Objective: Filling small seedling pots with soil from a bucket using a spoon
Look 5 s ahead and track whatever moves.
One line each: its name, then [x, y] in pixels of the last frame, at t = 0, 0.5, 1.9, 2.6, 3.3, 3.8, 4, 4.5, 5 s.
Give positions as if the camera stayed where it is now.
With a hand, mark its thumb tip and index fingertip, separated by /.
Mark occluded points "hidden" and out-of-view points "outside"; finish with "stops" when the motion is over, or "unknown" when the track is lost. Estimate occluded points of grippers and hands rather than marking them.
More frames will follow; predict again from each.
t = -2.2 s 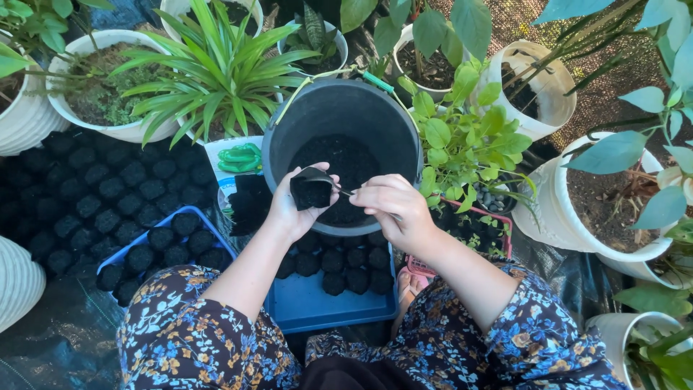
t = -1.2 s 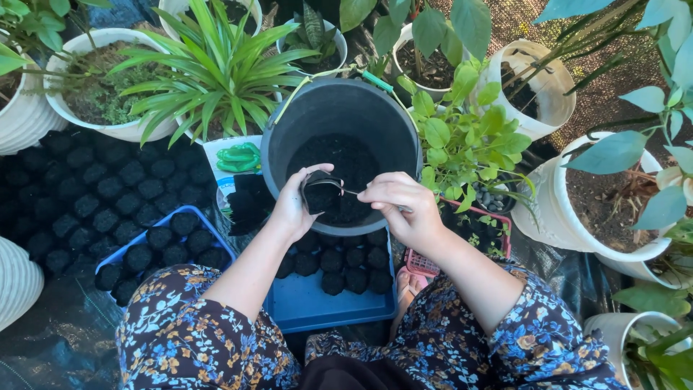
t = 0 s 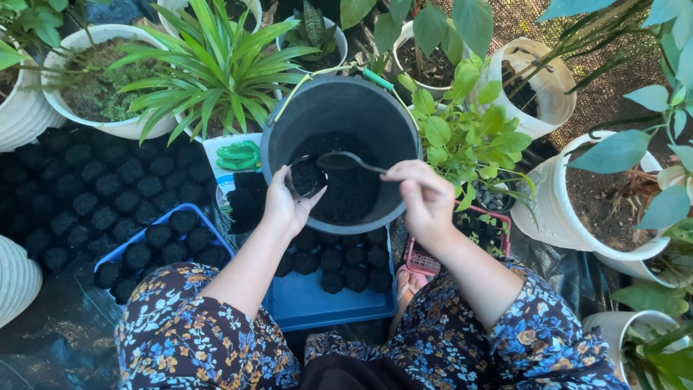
small black seedling bag: [306, 178] [309, 176] [304, 173] [305, 174] [303, 175] [316, 182] [314, 183] [318, 188] [317, 189]
metal spoon: [368, 167] [365, 193] [363, 200] [360, 201] [389, 156] [343, 186] [345, 190] [355, 178] [350, 187]
left hand: [285, 162]/[302, 158] [286, 161]/[303, 153] [282, 156]/[295, 152] [282, 154]/[293, 153] [283, 161]/[297, 157] [294, 162]/[310, 163] [295, 163]/[315, 164] [300, 165]/[326, 162] [301, 166]/[328, 164]
right hand: [407, 179]/[387, 179] [371, 189]/[370, 190] [376, 192]/[363, 195] [379, 186]/[364, 191] [433, 135]/[403, 142] [358, 196]/[350, 193] [361, 200]/[350, 198] [381, 181]/[368, 185] [370, 188]/[361, 193]

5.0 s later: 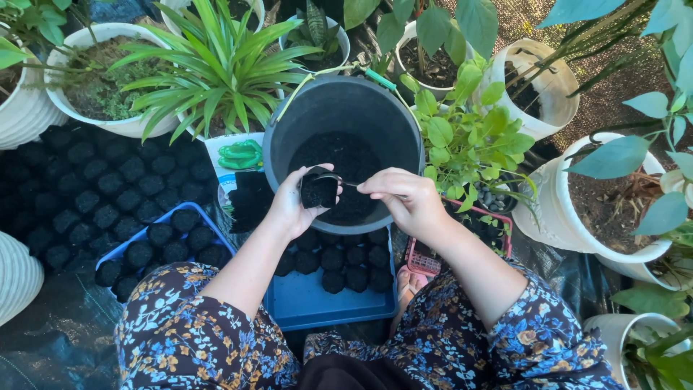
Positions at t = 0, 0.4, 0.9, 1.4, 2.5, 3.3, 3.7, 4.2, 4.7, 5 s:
small black seedling bag: [318, 187] [318, 189] [317, 189] [297, 169] [303, 168] [306, 171] [305, 172] [302, 172] [317, 181] [319, 181]
metal spoon: [352, 185] [352, 184] [352, 184] [388, 142] [346, 202] [363, 204] [362, 201] [379, 174] [381, 162] [351, 189]
left hand: [303, 164]/[329, 162] [303, 164]/[330, 163] [303, 164]/[330, 163] [274, 157]/[290, 149] [279, 153]/[294, 150] [283, 154]/[296, 150] [282, 159]/[293, 156] [279, 163]/[292, 154] [300, 168]/[315, 165] [301, 162]/[318, 161]
right hand: [372, 186]/[363, 191] [376, 183]/[366, 189] [376, 185]/[365, 188] [418, 141]/[400, 141] [360, 200]/[348, 201] [387, 193]/[372, 195] [387, 187]/[371, 190] [415, 154]/[393, 160] [426, 144]/[396, 150] [362, 206]/[352, 206]

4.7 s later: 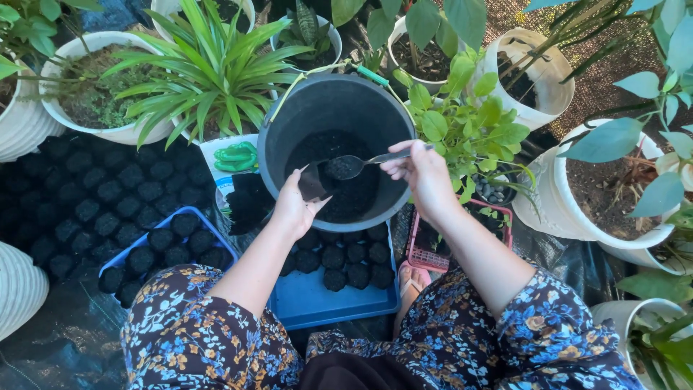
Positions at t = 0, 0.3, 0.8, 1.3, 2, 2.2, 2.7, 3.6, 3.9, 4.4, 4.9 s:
metal spoon: [377, 159] [347, 187] [347, 193] [354, 194] [354, 187] [354, 187] [359, 181] [364, 167] [384, 143] [336, 190] [339, 196]
left hand: [297, 168]/[312, 165] [297, 162]/[315, 161] [299, 162]/[324, 162] [305, 165]/[331, 165] [306, 167]/[333, 168] [306, 167]/[331, 167] [307, 167]/[333, 168] [301, 165]/[325, 165] [289, 162]/[305, 160] [286, 161]/[307, 157] [284, 160]/[305, 152]
right hand: [420, 139]/[391, 146] [358, 202]/[349, 203] [366, 195]/[357, 200] [375, 192]/[368, 197] [376, 188]/[368, 191] [374, 190]/[366, 194] [381, 178]/[370, 180] [409, 149]/[383, 158] [418, 129]/[397, 135] [337, 189]/[332, 188] [345, 187]/[336, 193]

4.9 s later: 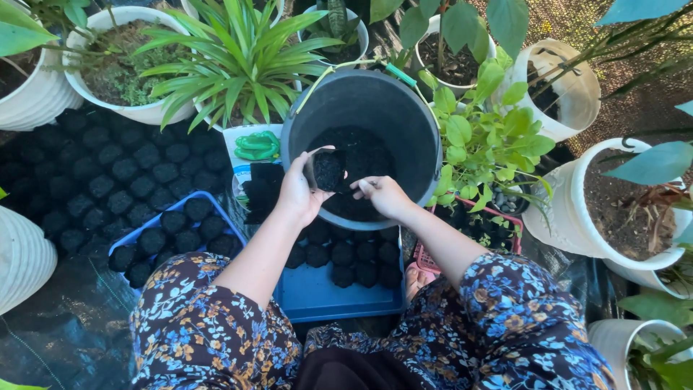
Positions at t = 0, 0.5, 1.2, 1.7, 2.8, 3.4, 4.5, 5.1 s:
metal spoon: [354, 190] [381, 190] [400, 161] [371, 181] [402, 140] [366, 189] [370, 196] [378, 196]
left hand: [304, 150]/[326, 143] [302, 147]/[323, 137] [314, 155]/[336, 147] [319, 157]/[347, 153] [311, 158]/[326, 157] [306, 156]/[330, 151] [304, 153]/[324, 143] [303, 150]/[319, 144]
right hand: [362, 182]/[352, 186] [410, 173]/[391, 179] [445, 142]/[414, 148] [393, 186]/[384, 188] [439, 137]/[421, 137] [369, 188]/[367, 184] [387, 188]/[371, 192] [398, 179]/[382, 185]

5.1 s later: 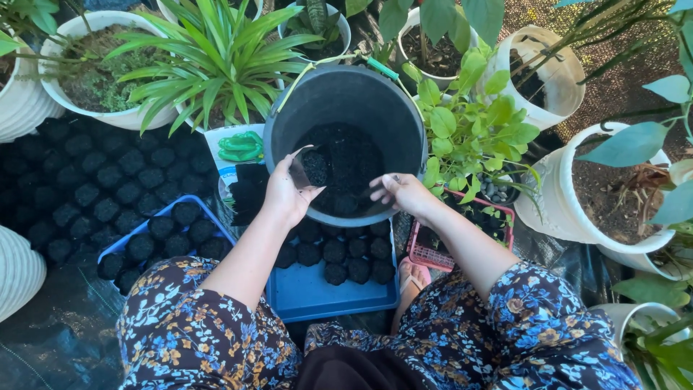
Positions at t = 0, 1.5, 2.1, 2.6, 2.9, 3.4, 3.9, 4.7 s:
small black seedling bag: [310, 168] [306, 168] [321, 177] [319, 183] [322, 189] [323, 187] stops
metal spoon: [368, 194] [382, 173] [357, 169] [364, 171] [359, 180] [360, 176] [366, 169] [364, 166]
left hand: [290, 151]/[306, 144] [285, 154]/[302, 145] [299, 163]/[314, 159] [303, 162]/[327, 158] [306, 163]/[333, 162] [308, 162]/[336, 163] [311, 163]/[336, 162] [314, 165]/[336, 163]
right hand: [387, 177]/[372, 184] [420, 142]/[395, 156] [374, 169]/[365, 166] [383, 171]/[375, 172] [380, 177]/[372, 178] [383, 169]/[375, 171] [389, 152]/[383, 162] [393, 144]/[386, 157]

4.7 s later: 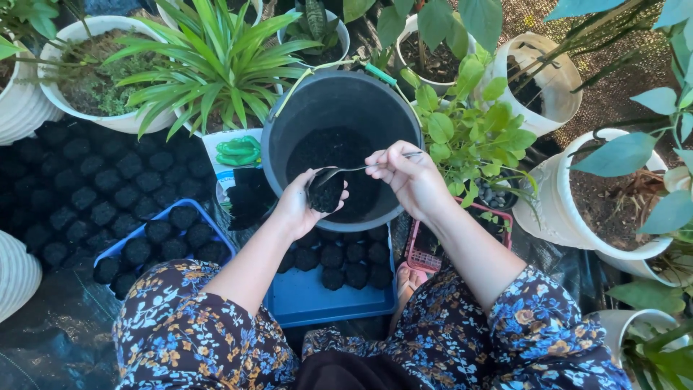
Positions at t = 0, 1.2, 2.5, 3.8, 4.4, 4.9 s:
small black seedling bag: [326, 190] [322, 185] [319, 183] [312, 178] [306, 175] [306, 173]
metal spoon: [362, 168] [370, 171] [347, 191] [338, 194] [342, 189] [342, 186]
left hand: [312, 167]/[334, 165] [306, 164]/[329, 158] [303, 159]/[327, 163] [297, 156]/[321, 159] [292, 154]/[317, 151] [291, 152]/[315, 154]
right hand: [391, 146]/[384, 160] [397, 143]/[389, 158] [374, 199]/[357, 198] [364, 227]/[348, 210] [365, 218]/[349, 201] [361, 208]/[347, 195]

